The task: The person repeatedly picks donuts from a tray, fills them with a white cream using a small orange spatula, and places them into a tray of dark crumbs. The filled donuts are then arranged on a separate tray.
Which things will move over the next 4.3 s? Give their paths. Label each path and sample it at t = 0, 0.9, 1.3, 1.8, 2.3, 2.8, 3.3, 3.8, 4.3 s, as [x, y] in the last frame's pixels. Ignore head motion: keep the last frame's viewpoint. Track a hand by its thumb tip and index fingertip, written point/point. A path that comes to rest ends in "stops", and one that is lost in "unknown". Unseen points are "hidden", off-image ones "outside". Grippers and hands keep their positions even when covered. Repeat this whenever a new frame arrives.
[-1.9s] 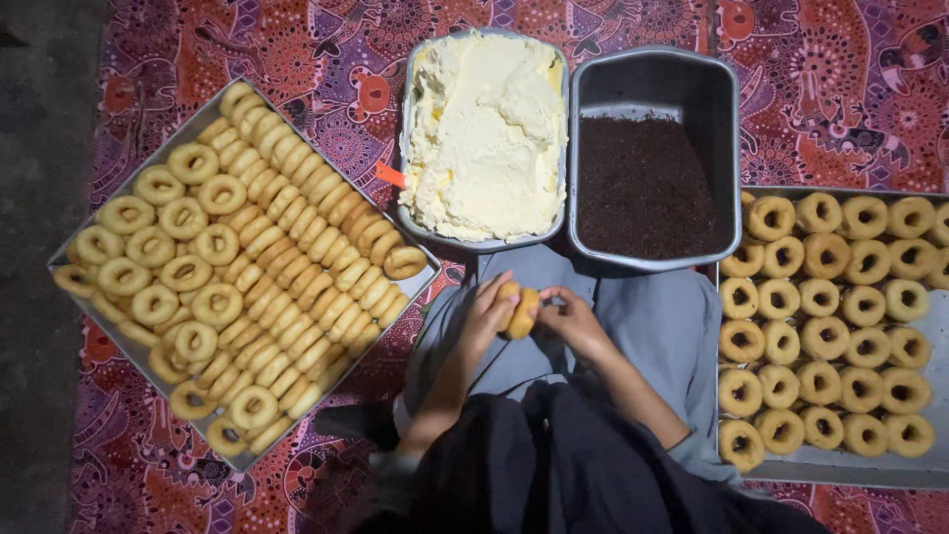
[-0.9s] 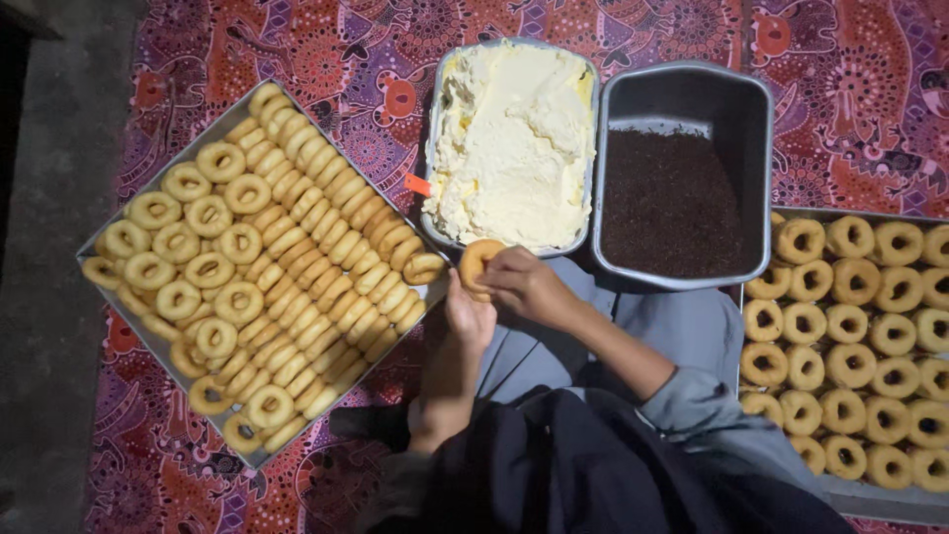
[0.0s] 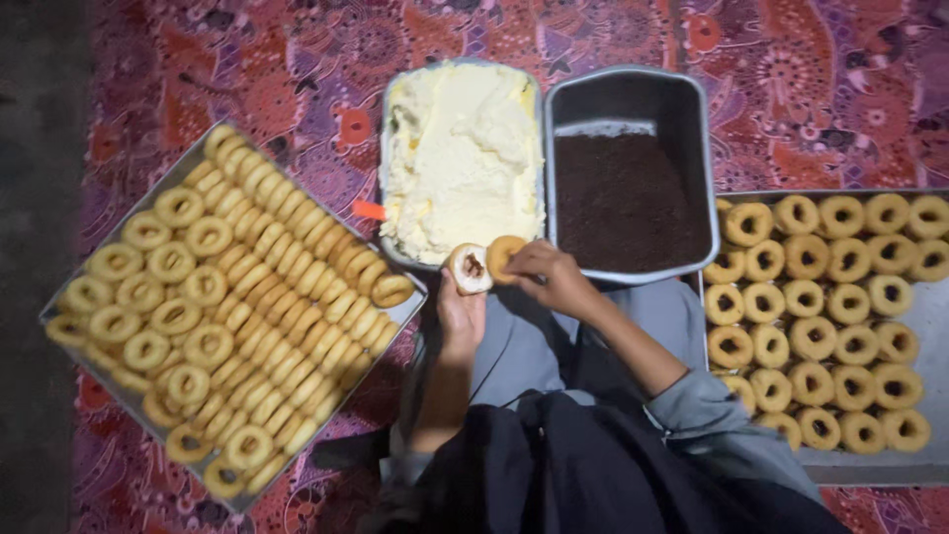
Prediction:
golden ring donut: [507, 260] [648, 206] [653, 192] [791, 208] [794, 219] stops
golden ring donut: [470, 268] [601, 214] [635, 210] hidden hidden hidden hidden hidden hidden
golden ring donut: hidden hidden hidden hidden hidden [482, 283] [471, 238] [452, 258] [469, 269]
golden ring donut: [391, 291] [391, 291] [391, 291] [391, 291] [402, 284] [465, 324] [450, 299] [451, 284] [457, 275]
left hand: [447, 270]/[467, 253] [590, 209]/[600, 210] [607, 202]/[621, 197] [522, 294]/[511, 270] [416, 290]/[391, 271] [432, 298]/[443, 300] [414, 282]/[444, 281] [422, 279]/[446, 264] [433, 274]/[456, 253]
right hand: [512, 289]/[501, 273] [660, 214]/[657, 200] [666, 200]/[667, 193] [800, 207]/[795, 215] [746, 233]/[777, 228] [474, 281]/[479, 261] [472, 261]/[467, 246] [470, 273]/[466, 260] [491, 282]/[483, 264]

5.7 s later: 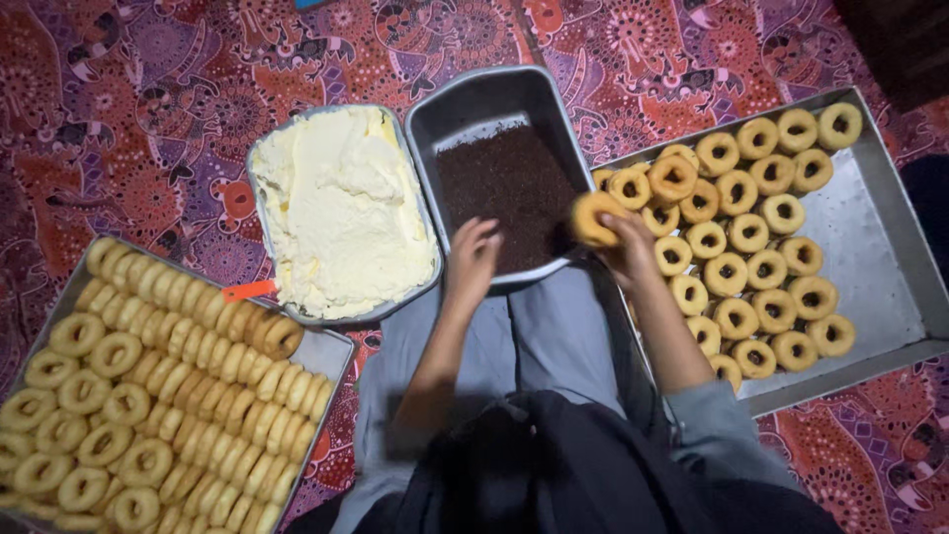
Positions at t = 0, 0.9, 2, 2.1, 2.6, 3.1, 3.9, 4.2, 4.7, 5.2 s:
golden ring donut: [599, 217] [647, 252] stops
golden ring donut: hidden [347, 357] [377, 273] [360, 310] [423, 287] [548, 207] [586, 201] [706, 225] [695, 237] [690, 232]
golden ring donut: hidden [331, 369] [379, 337] [379, 336] [415, 300] [508, 241] [571, 215] hidden hidden hidden
left hand: [487, 242]/[488, 230] [345, 355]/[322, 354] [343, 341]/[369, 316] [348, 338]/[367, 312] [403, 301]/[414, 277] [513, 252]/[505, 245] [513, 223]/[503, 209] [371, 311]/[366, 300] [281, 325]/[253, 325] [320, 334]/[275, 327]
right hand: [605, 220]/[603, 208] [441, 334]/[435, 305] [373, 311]/[363, 299] [376, 327]/[363, 314] [437, 310]/[428, 295] [556, 212]/[553, 203] [598, 207]/[592, 201] [709, 227]/[710, 227] [684, 231]/[723, 232] [471, 288]/[472, 269]

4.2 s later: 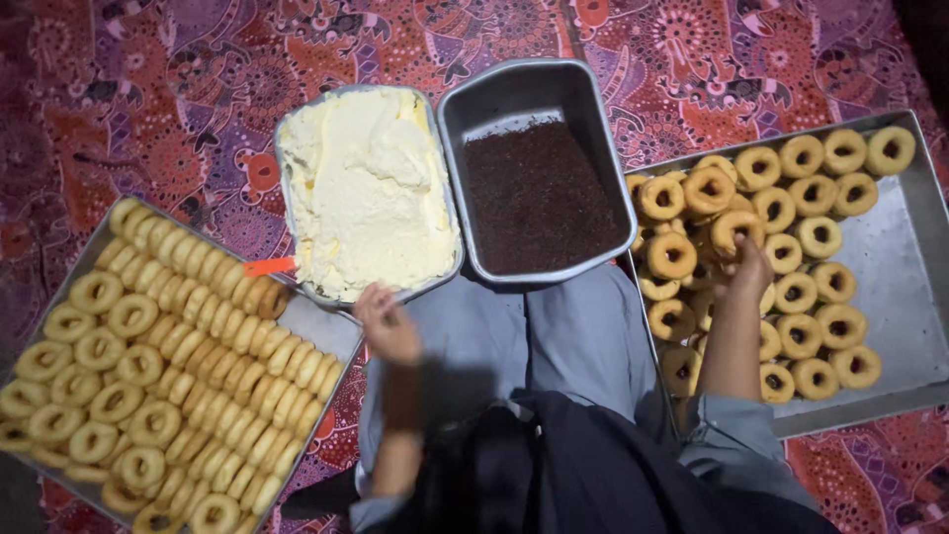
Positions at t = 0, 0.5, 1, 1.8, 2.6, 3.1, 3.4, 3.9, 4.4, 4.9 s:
golden ring donut: [737, 233] [725, 245] stops
golden ring donut: hidden hidden [304, 314] [408, 347] [362, 317] [376, 310] [394, 255] [537, 224] [534, 201] [627, 244]
golden ring donut: hidden hidden [289, 319] [393, 360] [386, 325] [382, 314] [387, 310] [488, 247] [519, 218] [615, 254]
left hand: [386, 299]/[382, 287] [294, 306]/[266, 304] [333, 318]/[288, 308] [363, 356]/[377, 345] [354, 330]/[380, 303] [358, 324]/[374, 299] [361, 324]/[379, 297] [482, 252]/[483, 239] [505, 217]/[520, 208] [507, 244]/[512, 232]
right hand: [741, 235]/[741, 235] [714, 238]/[756, 242] [490, 284]/[493, 265] [405, 327]/[421, 310] [387, 321]/[376, 305] [401, 333]/[383, 323] [402, 278]/[394, 264] [528, 228]/[536, 221] [546, 220]/[542, 204] [638, 252]/[641, 234]

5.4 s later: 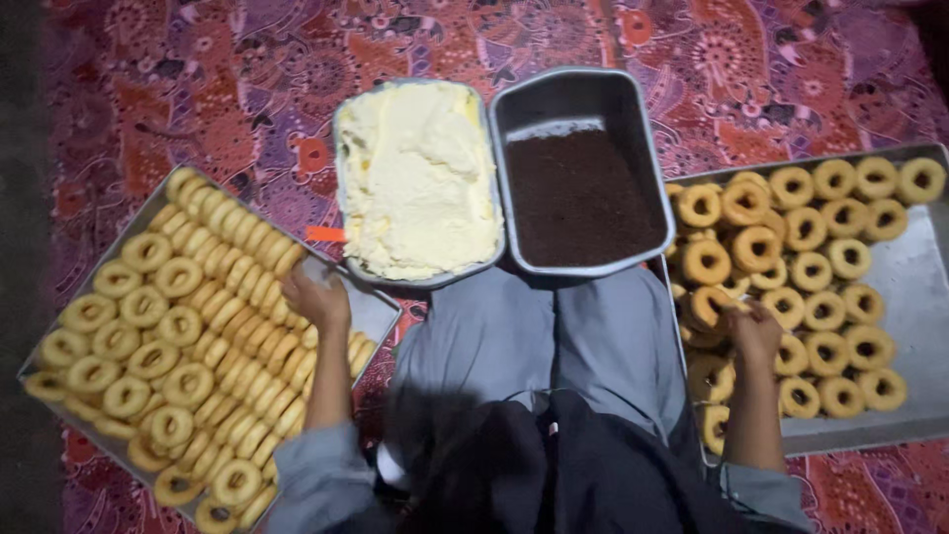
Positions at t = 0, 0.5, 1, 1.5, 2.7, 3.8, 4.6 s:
golden ring donut: hidden [326, 271] [453, 294] [436, 260] [472, 262] [601, 196] [758, 287]
golden ring donut: hidden [309, 276] [432, 337] [425, 312] [471, 287] [585, 213] hidden
left hand: [330, 275]/[300, 271] [331, 285]/[314, 276] [407, 328]/[416, 321] [389, 313]/[421, 294] [450, 275]/[472, 260] [570, 205]/[580, 200] [375, 355]/[349, 335]
right hand: [728, 302]/[753, 295] [566, 271]/[570, 254] [447, 321]/[450, 297] [438, 289]/[432, 273] [492, 278]/[485, 260] [623, 202]/[630, 187] [775, 292]/[782, 300]

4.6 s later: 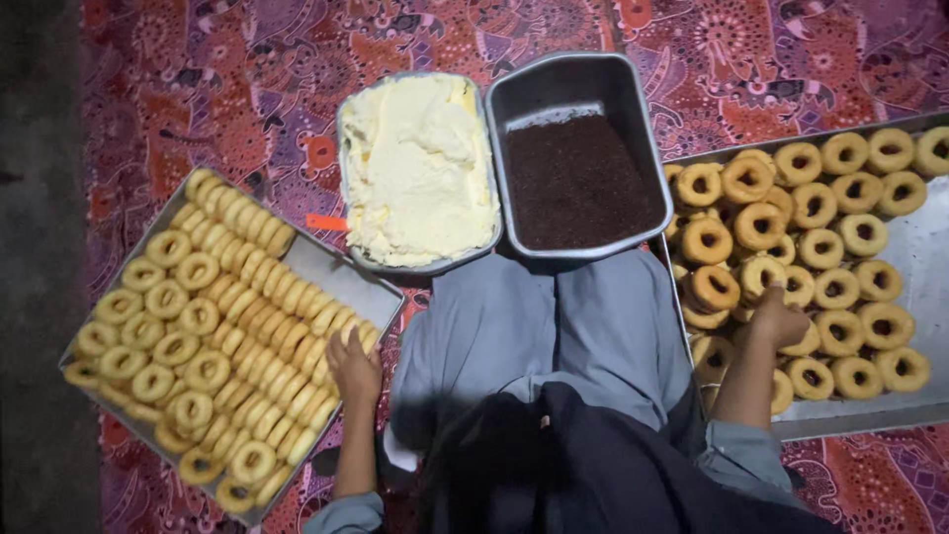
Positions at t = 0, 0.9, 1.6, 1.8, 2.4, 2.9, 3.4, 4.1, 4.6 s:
golden ring donut: hidden [440, 326] [403, 290] [436, 228] [416, 279] [588, 205] [616, 184] [702, 252] [736, 328]
golden ring donut: hidden [429, 355] [425, 306] [427, 291] [434, 297] [529, 241] [567, 200] [688, 269] hidden
left hand: [379, 345]/[353, 326] [399, 331]/[421, 323] [398, 296]/[422, 278] [399, 295]/[423, 277] [413, 291]/[430, 273] [515, 237]/[529, 231] [555, 198]/[563, 199] [483, 227]/[483, 216] [394, 335]/[379, 317]
right hand: [781, 281]/[790, 290] [449, 315]/[450, 299] [430, 295]/[421, 282] [438, 260]/[431, 247] [445, 285]/[434, 269] [577, 216]/[579, 206] [623, 199]/[617, 183] [715, 269]/[711, 262] [748, 329]/[744, 331]

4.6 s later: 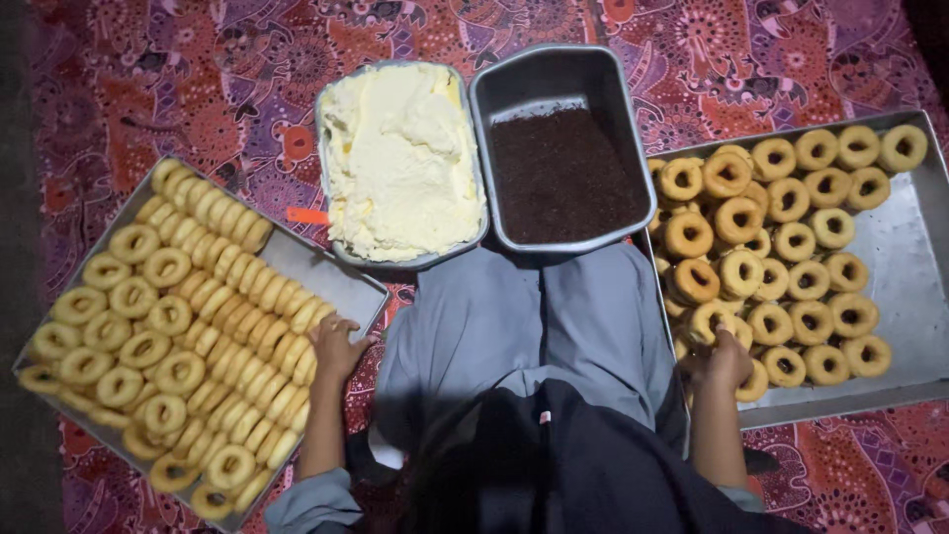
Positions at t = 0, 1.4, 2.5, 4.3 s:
golden ring donut: hidden [421, 307] [383, 268] [771, 253]
golden ring donut: hidden [436, 329] [406, 289] [752, 267]
left hand: [375, 339]/[359, 321] [403, 319]/[419, 308] [383, 285]/[400, 263] [459, 215]/[461, 204]
right hand: [724, 322]/[720, 323] [453, 309]/[438, 287] [420, 274]/[409, 265] [775, 265]/[776, 266]

